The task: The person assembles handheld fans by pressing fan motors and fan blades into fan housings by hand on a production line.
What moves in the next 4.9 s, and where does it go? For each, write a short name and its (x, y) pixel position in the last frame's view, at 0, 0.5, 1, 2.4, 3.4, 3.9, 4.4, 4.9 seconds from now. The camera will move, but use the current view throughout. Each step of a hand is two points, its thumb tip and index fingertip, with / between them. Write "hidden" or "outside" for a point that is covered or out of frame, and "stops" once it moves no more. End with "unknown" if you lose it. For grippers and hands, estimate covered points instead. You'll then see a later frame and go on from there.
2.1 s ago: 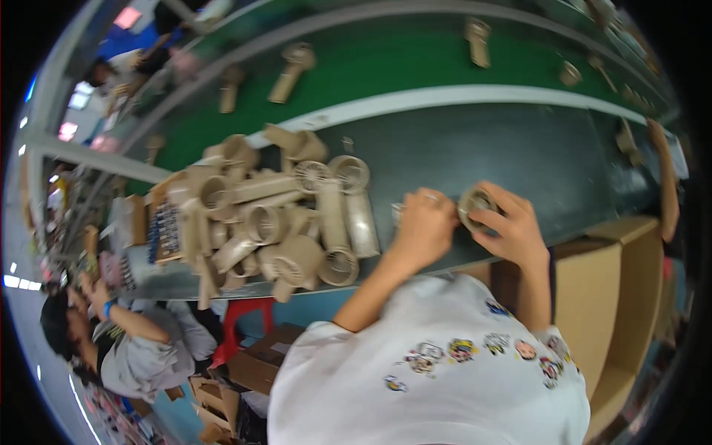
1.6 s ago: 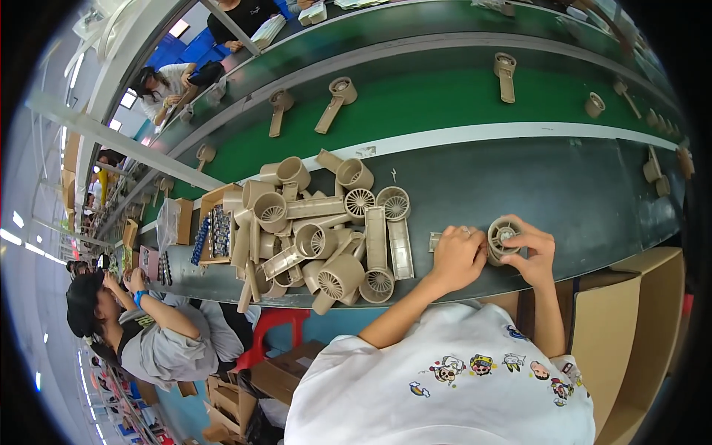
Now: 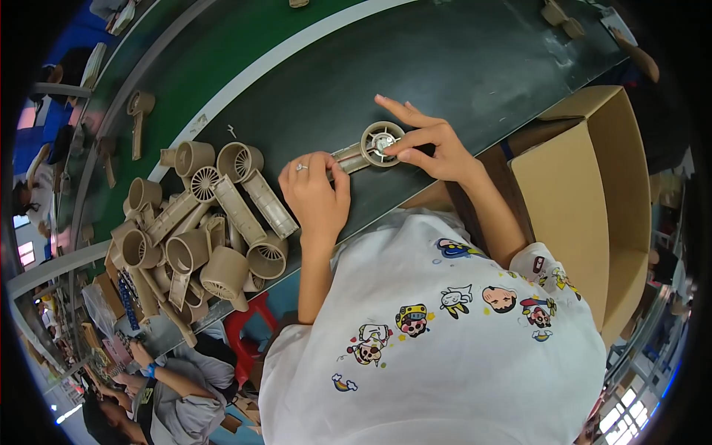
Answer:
beige fan housing with handle: (363, 154) (344, 109) (288, 64) (211, 1) stops
round beige fan motor unit: (383, 144) (358, 86) (282, 39) outside stops
beige fan housing with handle: (254, 184) (254, 184) (254, 184) (305, 129) (338, 135) (353, 145) (349, 128) (349, 128)
round beige fan motor unit: (298, 2) (298, 2) (298, 2) (298, 2) (298, 2) outside (411, 137) (413, 156)
left hand: (337, 166)/(333, 166) (321, 150)/(317, 151) (336, 150)/(288, 130) (322, 192)/(312, 175) (319, 170)/(323, 138) (350, 171)/(330, 141) (347, 166)/(353, 159) (355, 188)/(361, 212)
right hand: (401, 160)/(389, 149) (366, 122)/(388, 78) (306, 107)/(306, 66) (312, 94)/(289, 90) outside (340, 11)/outside (391, 178)/(357, 125) (396, 184)/(391, 131)

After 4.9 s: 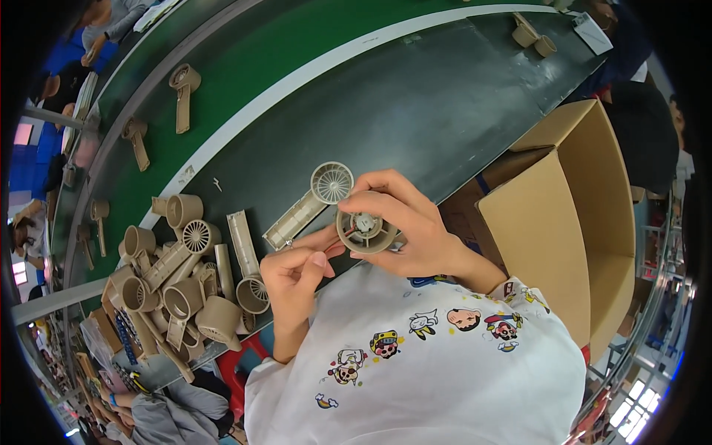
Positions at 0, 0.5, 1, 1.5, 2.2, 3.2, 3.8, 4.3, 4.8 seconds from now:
beige fan housing with handle: (314, 200) (314, 200) (314, 200) (314, 200) (315, 199) (315, 211) (315, 215) (308, 208) (259, 138)
round beige fan motor unit: (366, 226) (370, 213) (371, 208) (347, 202) (308, 193) (308, 197) (325, 208) (313, 200) (246, 116)
left hand: (319, 251)/(328, 268) (316, 256)/(337, 267) (318, 255)/(340, 268) (323, 217)/(317, 218) (329, 207)/(318, 192) (325, 205)/(321, 205) (314, 208)/(310, 209) (294, 217)/(290, 218) (298, 189)/(260, 171)
right hand: (355, 246)/(345, 206) (365, 241)/(359, 211) (370, 242)/(366, 226) (364, 211)/(354, 200) (350, 189)/(336, 184) (348, 193)/(337, 178) (363, 203)/(346, 193) (350, 184)/(336, 173) (271, 153)/(273, 149)

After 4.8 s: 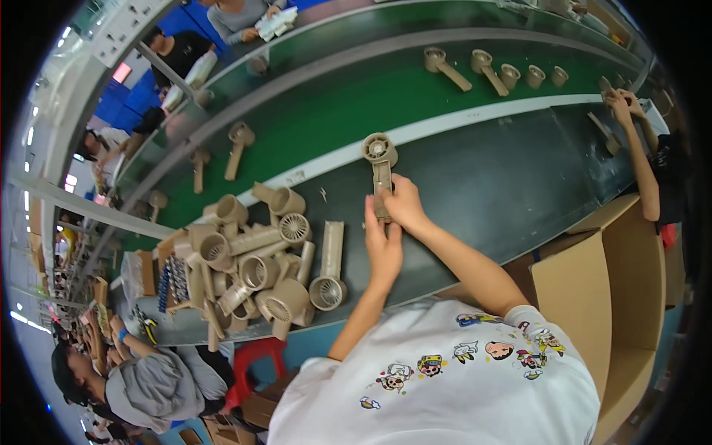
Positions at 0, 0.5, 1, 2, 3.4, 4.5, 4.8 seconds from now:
beige fan housing with handle: (380, 169) (346, 94) (227, 159) stops
round beige fan motor unit: (378, 148) (340, 81) (226, 147) stops
beige fan housing with handle: (329, 274) (329, 274) (329, 274) (329, 274) (399, 258) (402, 264) (402, 264)
round beige fan motor unit: (510, 76) (510, 76) (505, 80) (453, 137) (464, 236) (446, 278) (439, 280)
left hand: (395, 222)/(368, 196) (334, 346)/(301, 295) outside (366, 395)/(322, 405) (423, 291)/(406, 236) (411, 289)/(410, 286) (397, 291)/(401, 303)
right hand: (379, 186)/(380, 184) (354, 112)/(366, 103) (487, 82)/(493, 76) (444, 133)/(458, 105) (452, 241)/(460, 209) (435, 288)/(439, 259) (427, 295)/(429, 277)

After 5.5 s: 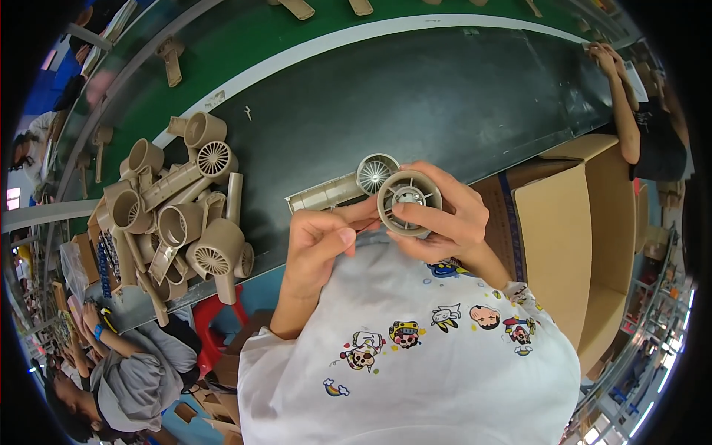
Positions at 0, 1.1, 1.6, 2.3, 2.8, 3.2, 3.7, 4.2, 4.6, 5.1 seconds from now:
beige fan housing with handle: (350, 186) (353, 184) (345, 191) (345, 187) (347, 168) (324, 22) outside outside stops
round beige fan motor unit: (408, 204) (356, 180) (353, 183) (361, 184) (367, 151) (325, 4) outside outside stops
beige fan housing with handle: (218, 253) (218, 253) (218, 253) (218, 253) (218, 253) (218, 253) (218, 253) (218, 253) (227, 248) (224, 215)
round beige fan motor unit: outside outside outside outside outside outside outside (381, 14) (403, 78) (422, 113)
left hand: (351, 229)/(354, 250) (362, 195)/(358, 186) (355, 189)/(350, 187) (342, 185)/(338, 184) (325, 181)/(322, 182) (323, 40)/(305, 38) (327, 4)/outside (268, 232)/(254, 221) (232, 290)/(203, 273) (239, 269)/(254, 254)
right hand: (395, 221)/(399, 200) (398, 194)/(388, 180) (380, 194)/(384, 179) (395, 198)/(393, 182) (387, 169)/(380, 157) (378, 58)/(380, 44) (350, 13)/outside (373, 27)/outside (397, 89)/(398, 55) (400, 117)/(405, 85)

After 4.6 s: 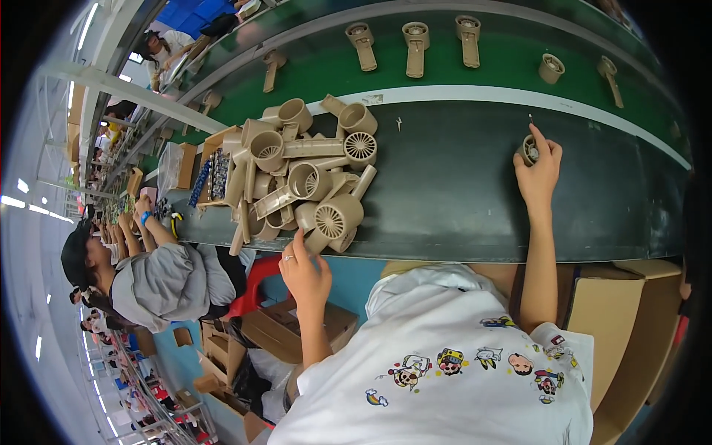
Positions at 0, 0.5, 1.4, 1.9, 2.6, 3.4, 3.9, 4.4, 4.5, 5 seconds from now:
beige fan housing with handle: (332, 222) (350, 193) (473, 207) (490, 203) (490, 203) (490, 203) (484, 207) stops
round beige fan motor unit: (532, 149) (538, 182) (580, 211) (565, 217) (563, 216) (544, 213) (537, 200) (514, 191) (513, 191) (518, 195)
left hand: (315, 259)/(300, 231) (342, 242)/(359, 236) (444, 201)/(443, 193) (492, 223)/(496, 216) (481, 216)/(486, 236) (485, 216)/(481, 212) (476, 223)/(474, 203) (480, 219)/(481, 208) stops
right hand: (522, 156)/(532, 127) (517, 181)/(530, 155) (530, 226)/(559, 192) (509, 239)/(527, 217) (500, 255)/(520, 235) (516, 242)/(522, 227) (521, 232)/(524, 214) (506, 223)/(503, 210) (506, 224)/(501, 209) (506, 225)/(507, 205)

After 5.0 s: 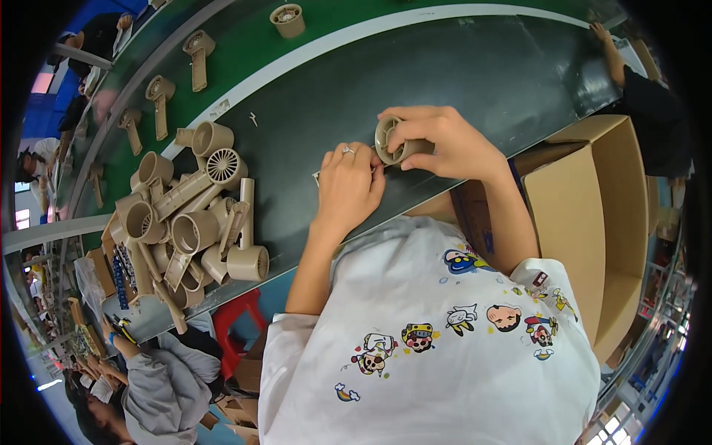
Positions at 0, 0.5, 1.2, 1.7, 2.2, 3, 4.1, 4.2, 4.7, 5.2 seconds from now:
beige fan housing with handle: (376, 159) (371, 162) (374, 160) (373, 165) (370, 164) (309, 66) (253, 11) stops
round beige fan motor unit: (396, 139) (388, 144) (395, 151) (392, 161) (389, 164) (317, 43) outside stops
round beige fan motor unit: (287, 20) (287, 20) (287, 20) (287, 20) (287, 20) (287, 20) (385, 81) (398, 116) (416, 166) (415, 176)
left hand: (376, 167)/(372, 162) (377, 168)/(370, 161) (372, 156)/(366, 154) (372, 159)/(368, 156) (352, 164)/(347, 162) (295, 92)/(291, 96) (384, 85)/(347, 96) (401, 124)/(365, 117) (354, 158)/(366, 165) (365, 180)/(379, 182)
right hand: (409, 165)/(398, 146) (403, 170)/(400, 151) (390, 157)/(399, 143) (400, 165)/(406, 151) (415, 166)/(405, 158) (405, 142)/(392, 117) (386, 139)/(402, 84) (381, 142)/(394, 91) (401, 175)/(379, 132) (390, 207)/(395, 165)

